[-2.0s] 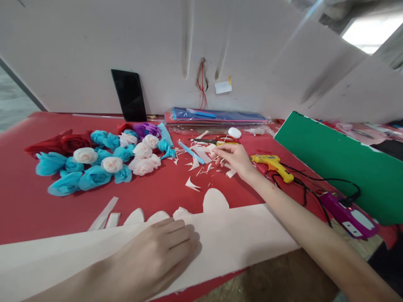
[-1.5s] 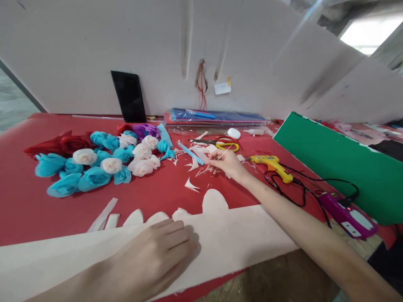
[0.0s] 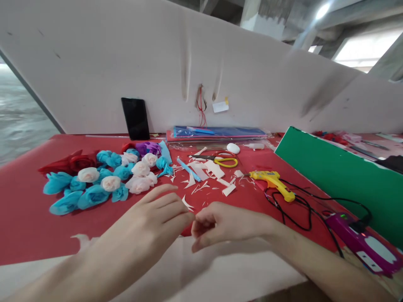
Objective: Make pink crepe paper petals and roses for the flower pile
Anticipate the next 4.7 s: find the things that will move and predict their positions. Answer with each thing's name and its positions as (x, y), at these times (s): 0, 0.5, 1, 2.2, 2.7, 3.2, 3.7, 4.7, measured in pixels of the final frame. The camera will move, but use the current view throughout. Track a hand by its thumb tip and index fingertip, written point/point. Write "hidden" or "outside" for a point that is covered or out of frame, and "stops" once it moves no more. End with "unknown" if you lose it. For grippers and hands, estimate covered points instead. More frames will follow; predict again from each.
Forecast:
thin wooden toothpick: (209, 218) (198, 213) (189, 209) (187, 234) stops
left hand: (187, 221)/(190, 235) (181, 214)/(193, 223) (185, 205)/(188, 212) (170, 231)/(177, 238) (171, 234)/(175, 241) (170, 233)/(175, 242) (168, 231)/(173, 230) (165, 228)/(173, 227)
right hand: (190, 257)/(197, 247) (191, 219)/(199, 227) (190, 210)/(200, 220) (206, 230)/(200, 236) (206, 230)/(200, 236) (205, 230)/(199, 235) (205, 233)/(196, 236) (205, 232)/(193, 235)

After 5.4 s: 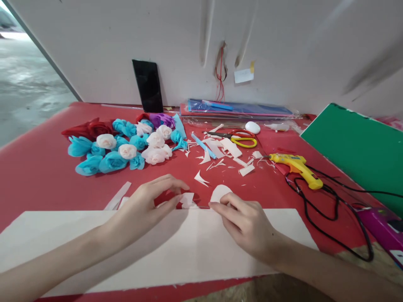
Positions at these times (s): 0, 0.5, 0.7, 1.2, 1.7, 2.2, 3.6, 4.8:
small pink crepe paper petal: (188, 200) (208, 205) (214, 201) (218, 193) stops
thin wooden toothpick: (201, 208) (208, 214) (214, 207) (222, 197) (219, 200) (220, 193) (219, 195) (220, 198)
left hand: (180, 193)/(187, 194) (205, 197)/(203, 197) (210, 190)/(211, 192) (219, 196)/(216, 206) (214, 202)/(214, 207) (205, 169)/(212, 191) (205, 187)/(212, 203) (210, 197)/(203, 212)
right hand: (224, 212)/(209, 208) (221, 215)/(208, 213) (228, 210)/(221, 225) (230, 198)/(215, 211) (223, 200)/(217, 215) (224, 198)/(229, 212) (222, 199)/(224, 214) (224, 205)/(218, 214)

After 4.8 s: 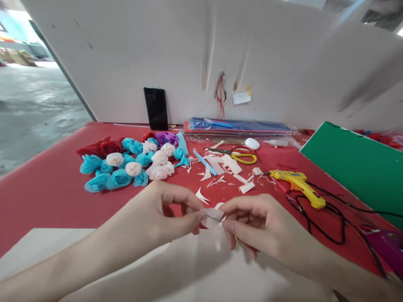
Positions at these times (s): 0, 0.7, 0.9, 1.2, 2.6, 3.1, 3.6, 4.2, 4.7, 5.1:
left hand: (207, 218)/(200, 233) (206, 215)/(201, 227) (206, 213)/(201, 226) (207, 215)/(198, 229) (208, 216)/(211, 219) (210, 216)/(215, 222) (213, 217)/(221, 221) (214, 214)/(211, 224) (217, 209)/(206, 227) (218, 212)/(207, 228)
right hand: (221, 226)/(214, 235) (219, 223)/(215, 230) (220, 224)/(218, 231) (220, 225)/(215, 230) (225, 223)/(227, 230) (222, 223)/(227, 232) (220, 224)/(222, 232) (217, 222)/(215, 230) (212, 222)/(214, 231) (211, 222)/(219, 233)

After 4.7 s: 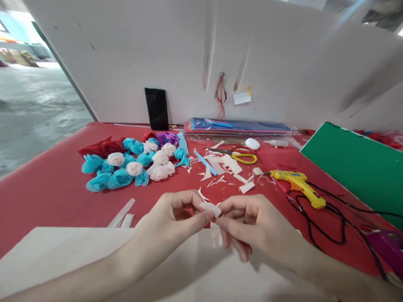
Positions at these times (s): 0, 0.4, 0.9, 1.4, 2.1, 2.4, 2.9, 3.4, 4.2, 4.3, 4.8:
small pink crepe paper petal: (210, 209) (211, 210) (210, 205) (212, 206) (211, 206) (211, 207) (211, 208) (215, 208) (216, 209) (219, 206) (221, 213)
left hand: (217, 208)/(206, 225) (218, 211)/(207, 227) (216, 207)/(211, 220) (218, 206)/(213, 221) (219, 207)/(213, 219) (218, 207)/(210, 223) (218, 207)/(211, 222) (212, 203)/(202, 217) (209, 202)/(198, 218) (199, 193)/(191, 208) (209, 213)/(218, 220)
right hand: (212, 221)/(214, 229) (212, 221)/(219, 231) (211, 213)/(212, 225) (211, 214)/(215, 228) (211, 214)/(214, 229) (210, 214)/(214, 229) (213, 214)/(211, 223) (215, 216)/(220, 226) (214, 218)/(222, 226) (215, 218)/(226, 226) (212, 224)/(229, 233)

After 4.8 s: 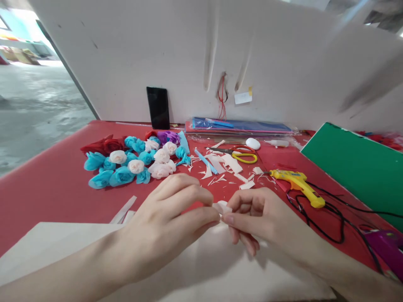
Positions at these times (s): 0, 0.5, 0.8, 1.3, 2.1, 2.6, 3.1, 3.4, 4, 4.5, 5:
left hand: (210, 209)/(219, 217) (208, 215)/(218, 218) (210, 216)/(215, 219) (207, 210)/(213, 220) (219, 209)/(220, 222) (218, 207)/(224, 222) (216, 207)/(218, 223) (214, 207)/(218, 222) (214, 203)/(215, 223) (214, 203)/(214, 223) (213, 205)/(206, 227)
right hand: (213, 220)/(230, 229) (211, 223)/(227, 228) (209, 224)/(226, 230) (218, 222)/(222, 233) (217, 219)/(224, 233) (219, 213)/(228, 228) (216, 215)/(224, 230) (217, 216)/(220, 230) (217, 214)/(220, 230) (216, 214)/(218, 229) (215, 215)/(216, 231)

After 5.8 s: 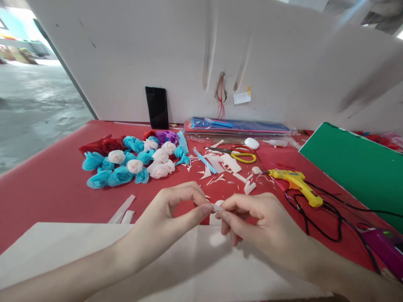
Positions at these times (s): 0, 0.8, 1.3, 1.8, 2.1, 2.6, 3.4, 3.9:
left hand: (212, 205)/(208, 226) (213, 201)/(208, 225) (213, 205)/(217, 219) (213, 205)/(217, 222) (213, 205)/(217, 222) (215, 207)/(213, 229) (212, 205)/(209, 227) (212, 204)/(214, 225)
right hand: (217, 213)/(218, 230) (220, 212)/(220, 231) (221, 213)/(226, 234) (220, 212)/(218, 229) stops

